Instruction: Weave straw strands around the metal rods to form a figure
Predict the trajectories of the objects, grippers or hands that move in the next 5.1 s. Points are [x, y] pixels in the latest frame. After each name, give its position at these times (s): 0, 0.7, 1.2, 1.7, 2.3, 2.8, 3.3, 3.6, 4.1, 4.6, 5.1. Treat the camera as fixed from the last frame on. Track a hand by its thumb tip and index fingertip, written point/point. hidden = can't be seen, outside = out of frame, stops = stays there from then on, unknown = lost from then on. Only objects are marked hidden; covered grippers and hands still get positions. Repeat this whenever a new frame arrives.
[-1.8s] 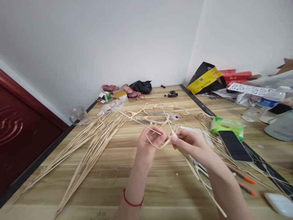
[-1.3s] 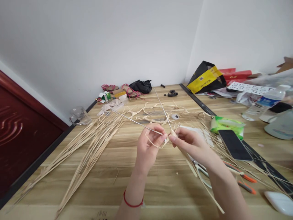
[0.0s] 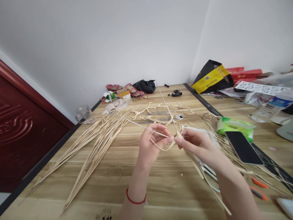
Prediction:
straw figure woven on metal rods: [177, 136] [176, 135] [178, 133] [185, 129] [185, 128] [179, 130] [180, 131] [178, 132] [174, 135] [178, 132] [179, 128]
left hand: [175, 140]/[165, 130] [175, 140]/[163, 131] [172, 134]/[163, 130] [181, 146]/[179, 141] [189, 159]/[188, 152] [175, 134]/[174, 128] [176, 133]/[175, 130] [175, 135]/[175, 135] [175, 136]/[174, 138] [170, 132]/[176, 128] [177, 134]/[172, 131]
right hand: [175, 138]/[179, 144] [174, 137]/[177, 144] [176, 135]/[179, 143] [183, 127]/[182, 133] [182, 127]/[181, 133] [176, 133]/[175, 135] [177, 133]/[175, 135] [176, 134]/[175, 138] [175, 137]/[173, 143] [177, 133]/[176, 139] [178, 129]/[176, 131]

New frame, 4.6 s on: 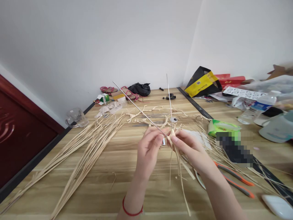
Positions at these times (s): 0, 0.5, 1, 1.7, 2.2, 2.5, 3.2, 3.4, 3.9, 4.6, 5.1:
left hand: [163, 135]/[169, 132] [170, 138]/[165, 134] [173, 141]/[167, 135] [173, 140]/[166, 138] [169, 142]/[164, 143] [166, 140]/[163, 143] [165, 138]/[165, 141] [165, 137]/[163, 139] [162, 137]/[161, 133] [162, 135]/[161, 137] [163, 137]/[161, 137]
right hand: [170, 136]/[169, 142] [171, 133]/[170, 135] [172, 134]/[172, 134] [170, 134]/[171, 134] [169, 137]/[169, 136] [168, 135]/[167, 134] [168, 136]/[168, 135] [168, 137]/[167, 133] [166, 136]/[163, 135] [165, 137]/[163, 136] [165, 138]/[163, 138]

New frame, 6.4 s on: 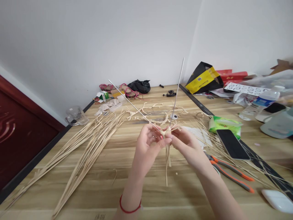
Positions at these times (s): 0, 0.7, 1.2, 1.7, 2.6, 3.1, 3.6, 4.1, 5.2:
left hand: [170, 139]/[160, 130] [165, 135]/[152, 126] [161, 132]/[153, 126] [168, 137]/[159, 127] [160, 130]/[161, 131] [163, 134]/[166, 130] [162, 134]/[162, 133] [166, 137]/[161, 133] [165, 138]/[162, 130]
right hand: [167, 134]/[165, 134] [167, 133]/[168, 131] [166, 135]/[167, 132] [170, 131]/[169, 130] [169, 137]/[173, 141] [170, 140]/[177, 146] [168, 138]/[176, 145] [170, 140]/[175, 146] [172, 139]/[174, 144]

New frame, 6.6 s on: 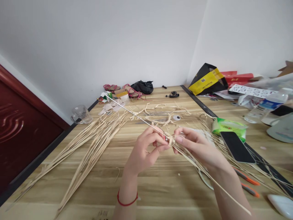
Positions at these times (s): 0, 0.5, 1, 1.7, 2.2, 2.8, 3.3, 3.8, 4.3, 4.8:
straw figure woven on metal rods: [171, 141] [172, 140] [172, 139] [169, 136] [167, 136] [167, 137] [166, 136] [167, 136] [166, 136] [164, 131]
left hand: [169, 146]/[168, 150] [168, 144]/[170, 148] [170, 145]/[170, 144] [165, 138]/[168, 142] [162, 136]/[164, 145] [164, 139]/[163, 140] [159, 133]/[164, 137] [160, 134]/[164, 137] [163, 134]/[162, 137] [160, 132]/[160, 136]
right hand: [175, 138]/[176, 140] [176, 134]/[178, 139] [176, 135]/[178, 141] [174, 136]/[178, 143] [172, 138]/[177, 144] [171, 138]/[176, 144] [172, 135]/[173, 145] [172, 136]/[175, 146] [170, 138]/[173, 147] [168, 140]/[164, 143]

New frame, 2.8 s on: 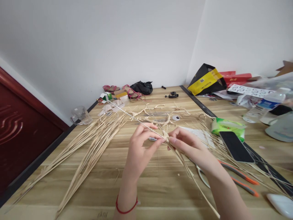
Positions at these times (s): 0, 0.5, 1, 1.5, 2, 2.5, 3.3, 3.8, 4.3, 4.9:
straw figure woven on metal rods: [166, 137] [165, 136] [165, 136] [165, 136] [163, 131] [161, 131] [158, 132] [155, 131] [156, 129] [163, 132]
left hand: [163, 139]/[162, 141] [158, 134]/[163, 137] [159, 134]/[163, 138] [162, 134]/[161, 137] [159, 132]/[159, 136] [155, 130]/[158, 136] [152, 126]/[150, 125] [146, 125]/[144, 126] [147, 128]/[145, 127] [157, 131]/[156, 131]
right hand: [170, 138]/[175, 144] [171, 135]/[172, 145] [171, 136]/[173, 146] [169, 138]/[171, 147] [167, 140]/[163, 143] [165, 142]/[163, 146] [169, 142]/[170, 148] [171, 146]/[172, 155] [162, 142]/[160, 140] [163, 140]/[158, 146]

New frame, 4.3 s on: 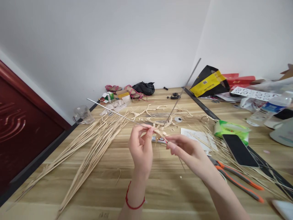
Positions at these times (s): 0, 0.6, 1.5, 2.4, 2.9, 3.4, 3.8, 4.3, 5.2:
straw figure woven on metal rods: [161, 131] [168, 134] [170, 133] [173, 134] [172, 134] [174, 134] [170, 133] [170, 129] [171, 131]
left hand: [152, 129]/[151, 128] [162, 133]/[161, 133] [164, 134]/[166, 133] [167, 134]/[167, 134] [167, 135]/[166, 134] [168, 134]/[166, 134] [163, 130]/[159, 131] [168, 132]/[165, 130] [167, 131]/[164, 130]
right hand: [167, 144]/[164, 141] [169, 142]/[163, 148] [172, 138]/[168, 143] [172, 138]/[176, 146] [172, 138]/[174, 145] [173, 137]/[179, 146] [170, 137]/[174, 146] [169, 136]/[170, 143] [172, 137]/[174, 144]

